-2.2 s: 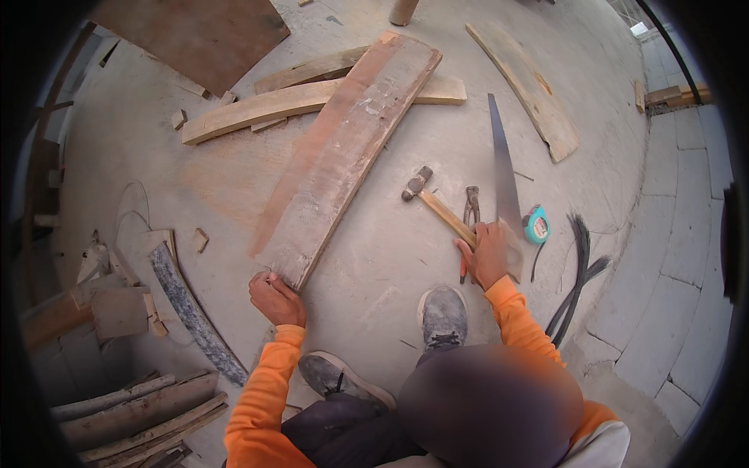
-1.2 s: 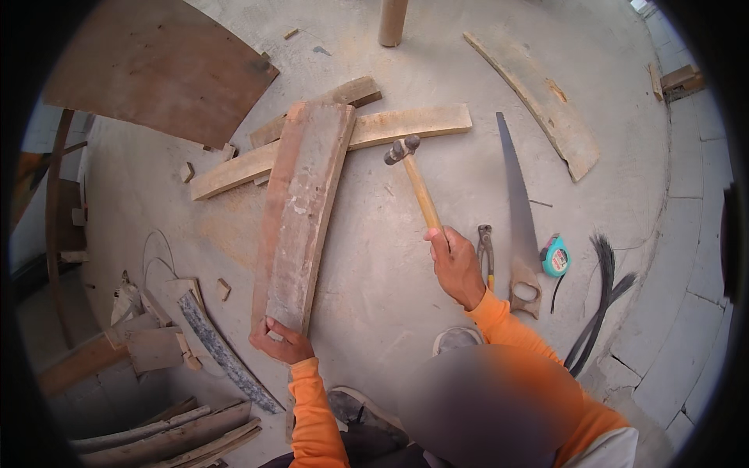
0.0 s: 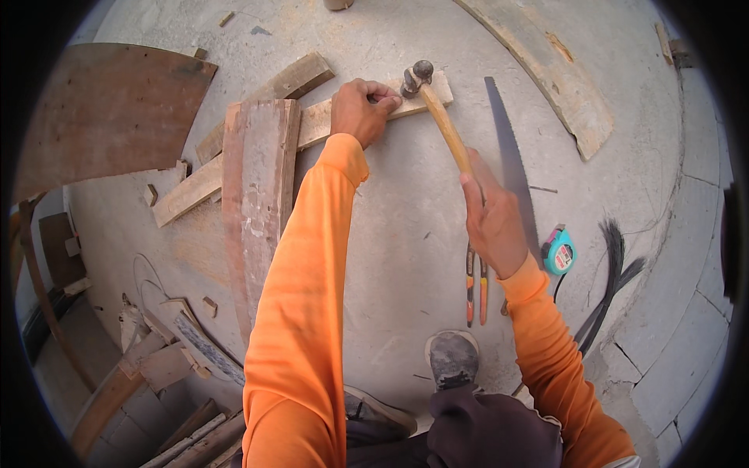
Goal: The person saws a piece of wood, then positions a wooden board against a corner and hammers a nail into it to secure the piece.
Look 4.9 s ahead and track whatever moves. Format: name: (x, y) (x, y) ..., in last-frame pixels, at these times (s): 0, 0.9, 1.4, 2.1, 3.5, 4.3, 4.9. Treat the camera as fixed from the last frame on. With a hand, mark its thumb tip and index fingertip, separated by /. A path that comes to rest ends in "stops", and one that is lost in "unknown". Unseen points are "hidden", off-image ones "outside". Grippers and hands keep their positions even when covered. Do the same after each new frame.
ball-peen hammer with wooden handle: (446, 126) (450, 112) (453, 117) (451, 117) (447, 115) (491, 189) (414, 288)
left hand: (400, 100)/(389, 98) (397, 97)/(389, 96) (399, 96)/(390, 99) (397, 99)/(393, 97) (400, 97)/(389, 96) (393, 91)/(389, 86) (237, 361)/(237, 348)
right hand: (468, 178)/(470, 153) (476, 192)/(471, 164) (472, 179)/(478, 147) (478, 184)/(475, 162) (478, 181)/(478, 153) (499, 243)/(503, 213) (450, 319)/(442, 297)

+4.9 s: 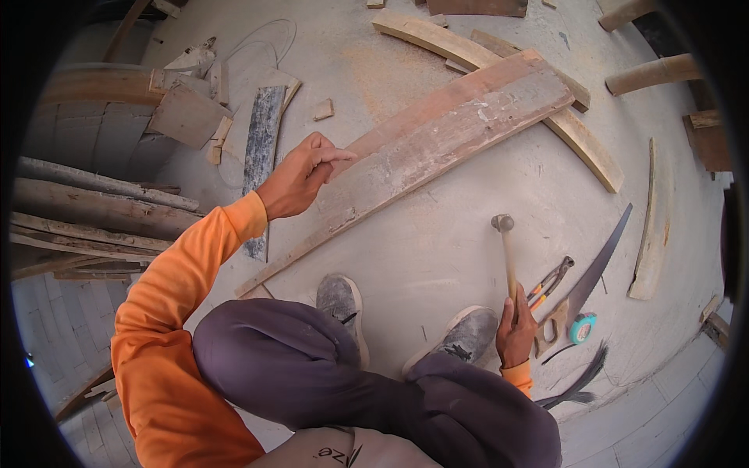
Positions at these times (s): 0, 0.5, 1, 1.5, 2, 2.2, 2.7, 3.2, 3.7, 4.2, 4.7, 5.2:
ball-peen hammer with wooden handle: (509, 260) (428, 245) (392, 224) (367, 227) (369, 222) (372, 226) (376, 224) (376, 232) (452, 236) (481, 247) (484, 237) (440, 252)
reddish wooden board with attached batten: (427, 143) (418, 142) (412, 151) (417, 150) (417, 150) (418, 151) (417, 151) (431, 143) (430, 146) (439, 170) (441, 163) (445, 198)
left hand: (331, 164)/(345, 156) (336, 222)/(339, 218) (340, 218)/(342, 213) (345, 218)/(347, 214) (348, 218)/(349, 213) (349, 218)/(350, 214) (348, 221)/(349, 215) (349, 224)/(342, 214) (329, 247)/(319, 231) (331, 256)/(323, 240) (344, 245)/(340, 227) (348, 263)/(344, 245)
right hand: (511, 301)/(519, 282) (446, 290)/(448, 269) (415, 274)/(415, 249) (400, 270)/(388, 237) (404, 268)/(388, 234) (410, 266)/(392, 233) (410, 271)/(393, 238) (405, 280)/(400, 245) (458, 295)/(468, 267) (480, 302)/(492, 276) (483, 293)/(491, 268) (456, 300)/(457, 274)

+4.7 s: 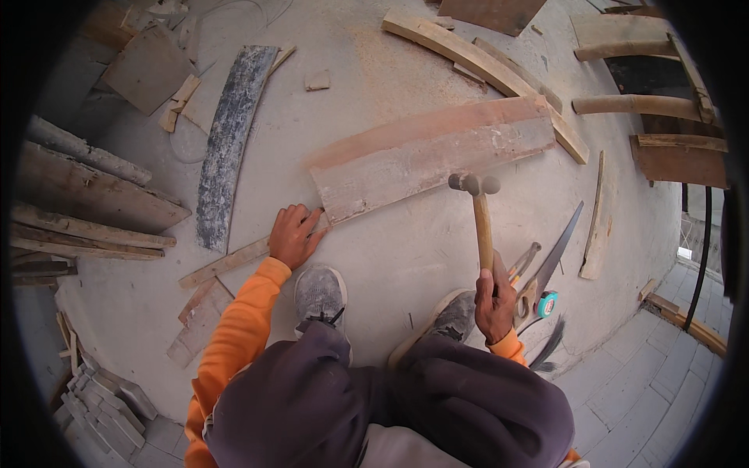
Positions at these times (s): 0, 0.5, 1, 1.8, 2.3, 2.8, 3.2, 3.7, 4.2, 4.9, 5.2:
ball-peen hammer with wooden handle: (482, 222) (445, 236) (431, 238) (423, 239) (418, 239) (434, 239) (433, 229) (447, 235) (476, 253) (452, 232) (429, 231)
reddish wooden board with attached batten: (431, 152) (432, 187) (448, 179) (454, 180) (451, 177) (451, 178) (446, 180) stops
left hand: (323, 231)/(319, 211) (328, 251)/(324, 231) (365, 232)/(350, 204) (370, 233)/(366, 184) (373, 231)/(365, 182) stops
right hand: (485, 273)/(488, 251) (463, 280)/(462, 256) (452, 281)/(451, 255) (450, 283)/(449, 252) (443, 280)/(439, 251) (446, 280)/(445, 253) (446, 271)/(445, 244) (450, 275)/(452, 247) (456, 276)/(459, 249) (455, 264)/(456, 239) (450, 265)/(444, 241)

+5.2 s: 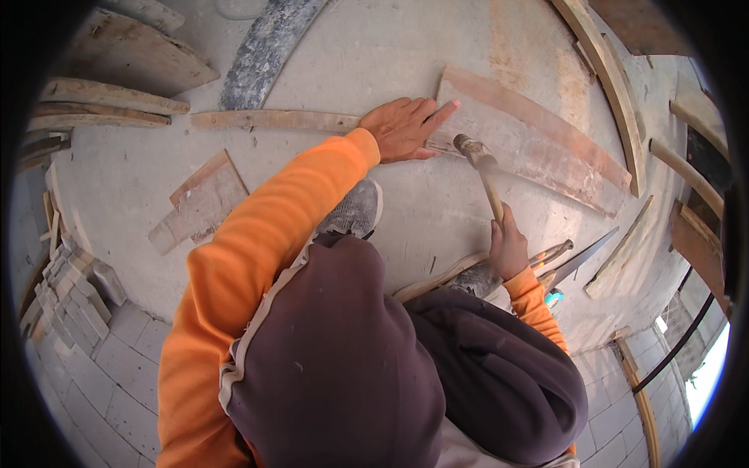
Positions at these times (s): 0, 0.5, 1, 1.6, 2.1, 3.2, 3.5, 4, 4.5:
ball-peen hammer with wooden handle: (488, 184) (507, 188) (540, 245) (489, 182) (503, 210) (530, 230) (572, 303) (578, 315) (574, 313)
reddish wooden board with attached batten: (536, 139) (533, 136) (538, 139) (538, 139) (539, 135) (546, 144) (542, 138) (535, 131) (584, 94)
left hand: (436, 155)/(453, 104) (430, 156)/(447, 105) (436, 152)/(453, 102) (434, 149)/(454, 98) (433, 149)/(454, 98) (426, 148)/(447, 98) (410, 139)/(416, 92) (371, 130)/(369, 104) (442, 77)/(432, 50)
right hand: (495, 226)/(500, 201) (500, 226)/(507, 200) (502, 234)/(515, 220) (488, 229)/(499, 204) (487, 235)/(499, 211) (504, 260)/(527, 250) (528, 308)/(546, 316) (554, 314)/(567, 327) (516, 272)/(524, 282)

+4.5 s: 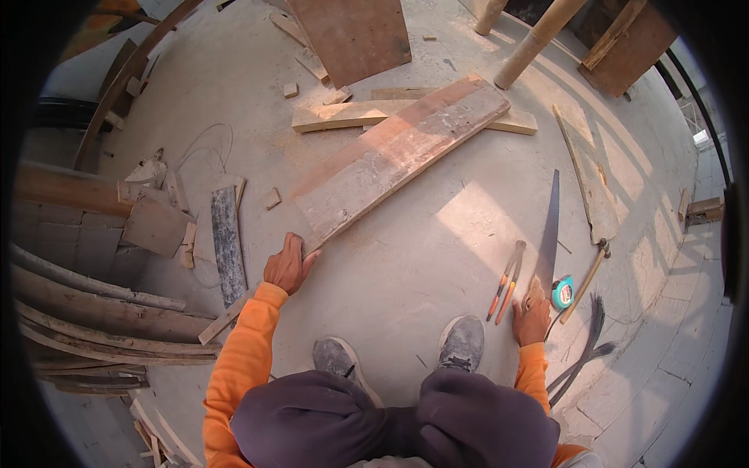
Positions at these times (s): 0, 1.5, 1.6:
reddish wooden board with attached batten: (398, 154) (396, 130) (396, 130)
hand saw with wooden handle: (547, 252) (365, 233) (364, 232)
left hand: (316, 254)/(299, 245) (332, 211)/(331, 226) (332, 211)/(332, 226)
right hand: (516, 305)/(531, 303) (414, 292)/(417, 269) (414, 290)/(416, 267)

